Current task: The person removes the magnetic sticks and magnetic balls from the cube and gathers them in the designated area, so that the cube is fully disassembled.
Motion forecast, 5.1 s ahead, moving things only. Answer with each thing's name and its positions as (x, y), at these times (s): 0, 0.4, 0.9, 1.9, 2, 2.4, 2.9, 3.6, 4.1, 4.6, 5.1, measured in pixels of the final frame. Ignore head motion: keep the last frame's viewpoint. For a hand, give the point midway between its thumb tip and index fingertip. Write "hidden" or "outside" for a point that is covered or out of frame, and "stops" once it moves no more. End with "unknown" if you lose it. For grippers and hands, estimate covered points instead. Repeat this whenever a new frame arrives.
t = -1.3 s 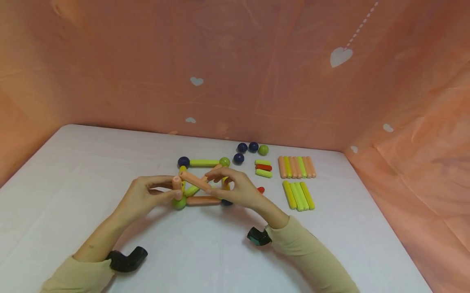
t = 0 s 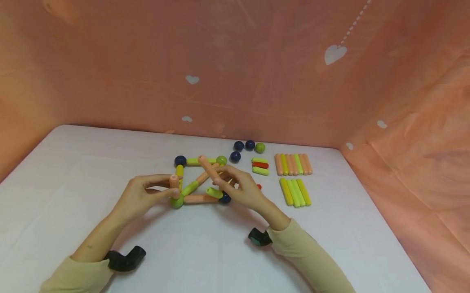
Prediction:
long peach magnetic stick: (210, 170) (239, 173) (264, 175) (310, 186) stops
right hand: (212, 179) (238, 180) (262, 182) (309, 192) (309, 193) (309, 194) (285, 186) (253, 187) (230, 192) (216, 195) (217, 192)

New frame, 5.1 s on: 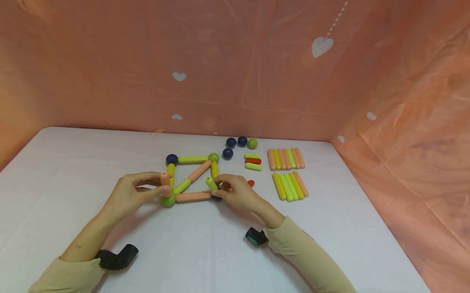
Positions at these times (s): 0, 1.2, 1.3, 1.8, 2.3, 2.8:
short lime magnetic stick: (211, 185) (241, 196) (242, 193) (248, 181) (253, 175) (248, 175)
short red magnetic stick: (250, 183) (244, 186) (243, 186) (249, 175) (252, 169) (249, 169)
right hand: (209, 190) (241, 198) (242, 196) (249, 184) (254, 176) (247, 175)

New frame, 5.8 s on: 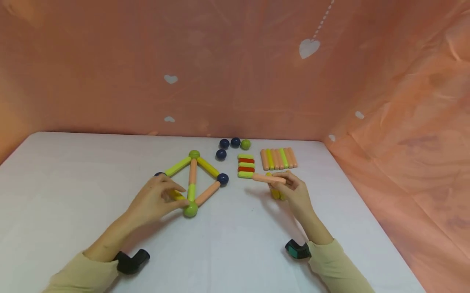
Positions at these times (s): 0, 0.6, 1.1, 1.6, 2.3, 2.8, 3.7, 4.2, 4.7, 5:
magnetic stick-and-ball frame: (192, 181) (190, 183) (189, 186) (185, 189) (184, 185) (184, 184) (183, 183) (179, 184) (176, 186) (174, 187)
long peach magnetic stick: (269, 179) (298, 176) (298, 180) stops
green magnetic ball: (190, 210) (192, 213) (199, 215) (205, 212) (208, 204) (208, 202) (212, 203) (221, 200) (225, 161) (219, 148)
long peach magnetic stick: (208, 193) (208, 195) (210, 193) (207, 190) (207, 181) stops
long peach magnetic stick: (193, 171) (190, 174) (187, 177) (179, 181) (178, 179) stops
left hand: (183, 199) (167, 196) (169, 203) (169, 210) (169, 199) (191, 198) (193, 202) (192, 204) (187, 204) (177, 211)
right hand: (269, 179) (299, 180) (298, 181) (276, 174) (205, 199) (200, 203) (203, 203) (207, 203) (219, 160) (215, 148)

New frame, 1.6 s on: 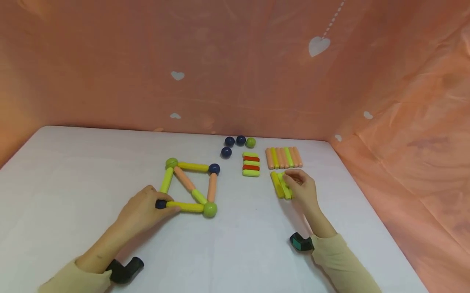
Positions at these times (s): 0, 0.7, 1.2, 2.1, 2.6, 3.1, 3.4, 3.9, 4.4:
magnetic stick-and-ball frame: (190, 186) (189, 183) (189, 181) (189, 181) (184, 182) (181, 184) stops
green magnetic ball: (210, 210) (213, 202) (213, 201) (217, 201) (226, 198) (230, 159) (224, 146) (214, 143) (213, 145)
left hand: (174, 207) (174, 197) (196, 196) (198, 200) (197, 202) (192, 202) (182, 208) (170, 209) (170, 209)
right hand: (282, 174) (210, 197) (205, 201) (208, 201) (212, 201) (225, 158) (220, 146) (211, 141) (211, 142)

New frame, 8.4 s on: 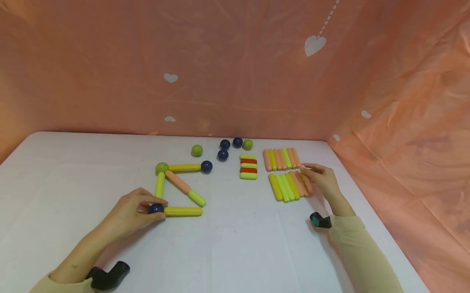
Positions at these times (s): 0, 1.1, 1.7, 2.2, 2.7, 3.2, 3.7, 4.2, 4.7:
short lime magnetic stick: (197, 198) (197, 198) (197, 198) (197, 198) (199, 196) (198, 196) (222, 191) (245, 184) (248, 184)
right hand: (299, 167) (277, 165) (229, 176) (210, 184) (194, 193) (192, 196) (216, 190) (240, 183) (247, 183)

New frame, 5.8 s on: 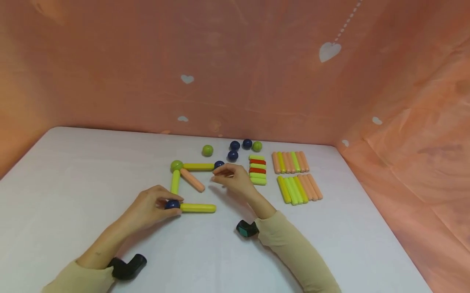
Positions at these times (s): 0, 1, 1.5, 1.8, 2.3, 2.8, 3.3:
long peach magnetic stick: (192, 180) (191, 177) (196, 180) (212, 182) (234, 181) (247, 182) (264, 180)

